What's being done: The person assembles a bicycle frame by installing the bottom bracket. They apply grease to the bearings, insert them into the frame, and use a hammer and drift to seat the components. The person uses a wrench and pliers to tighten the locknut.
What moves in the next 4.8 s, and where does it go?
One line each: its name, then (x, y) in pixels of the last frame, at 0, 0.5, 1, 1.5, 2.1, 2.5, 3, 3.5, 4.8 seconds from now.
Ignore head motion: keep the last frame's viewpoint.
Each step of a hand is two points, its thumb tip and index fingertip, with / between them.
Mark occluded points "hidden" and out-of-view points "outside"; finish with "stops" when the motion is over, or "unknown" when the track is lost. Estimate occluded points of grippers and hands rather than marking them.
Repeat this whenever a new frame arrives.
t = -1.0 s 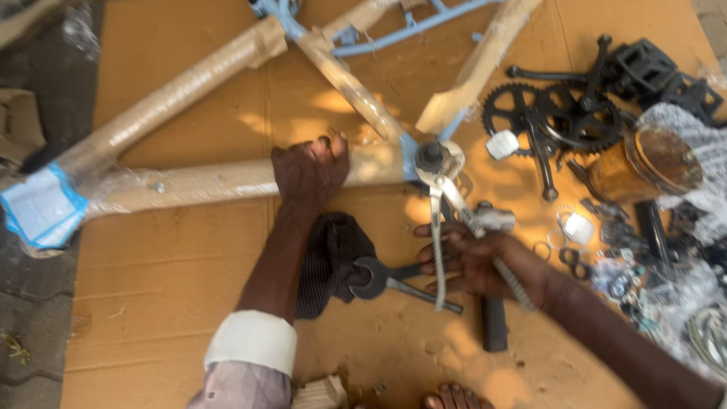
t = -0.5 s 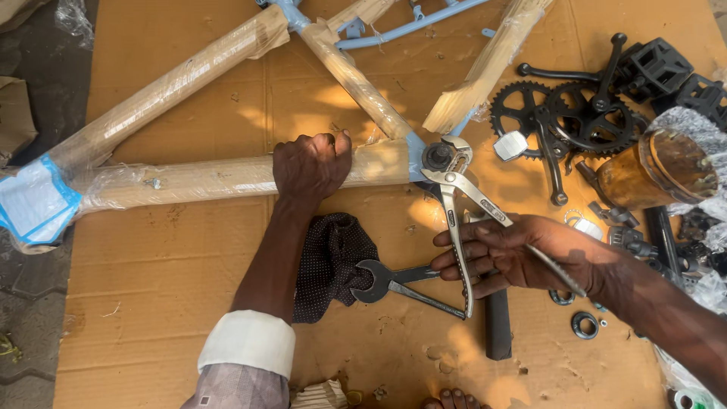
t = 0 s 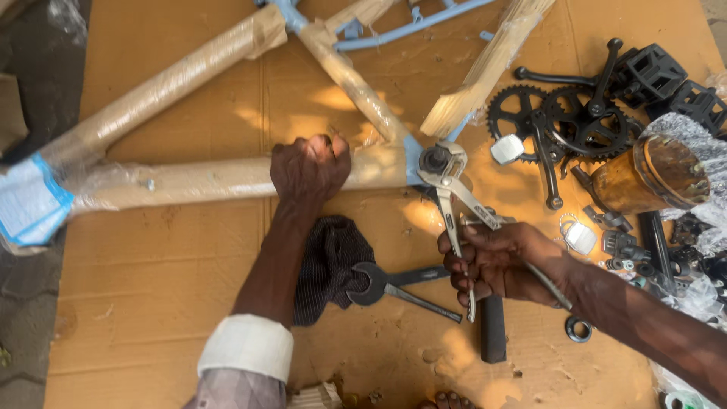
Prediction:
silver slip-joint pliers: (462, 219) (452, 209) (434, 217) (417, 217) (443, 283) (403, 260) stops
steel drift rod: (424, 303) (424, 303) (424, 303) (424, 303) (424, 303) (424, 303) (449, 285) (469, 271) (461, 236)
black-handled hammer: (492, 298) (492, 298) (492, 298) (492, 298) (492, 298) (492, 298) (492, 298) (492, 298) (490, 279)
left hand: (333, 133)/(324, 156) (330, 135)/(326, 162) (328, 132)/(326, 155) (328, 132)/(325, 157) (346, 121)/(333, 142) (296, 90)/(322, 116) (533, 268)/(517, 248) (419, 221)/(441, 239) (448, 217)/(445, 210)
right hand: (462, 231)/(444, 252) (452, 235)/(429, 252) (414, 228)/(388, 234) (402, 221)/(375, 225) (435, 300)/(430, 312) (429, 310)/(422, 280) (491, 272)/(490, 263) (493, 284)/(507, 258) (469, 280)/(493, 265)

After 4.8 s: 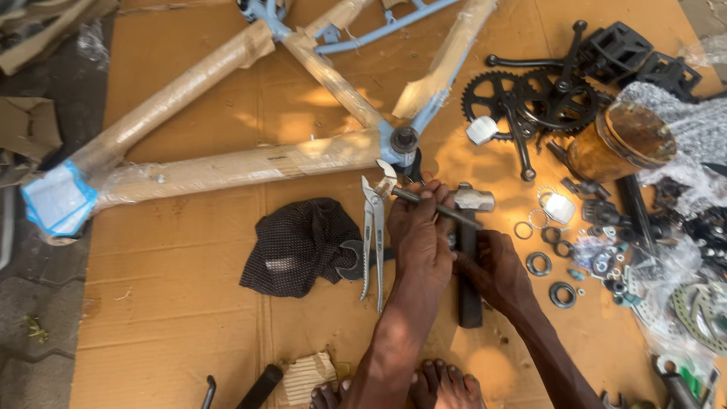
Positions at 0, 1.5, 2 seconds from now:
steel drift rod: (437, 208) (442, 175) (439, 179)
black-handled hammer: (468, 247) (517, 244) (524, 249)
left hand: (423, 190)/(421, 185) (459, 187)/(462, 168) (450, 193)/(455, 174)
right hand: (457, 257)/(481, 242) (493, 258)/(522, 238) (494, 252)/(513, 234)

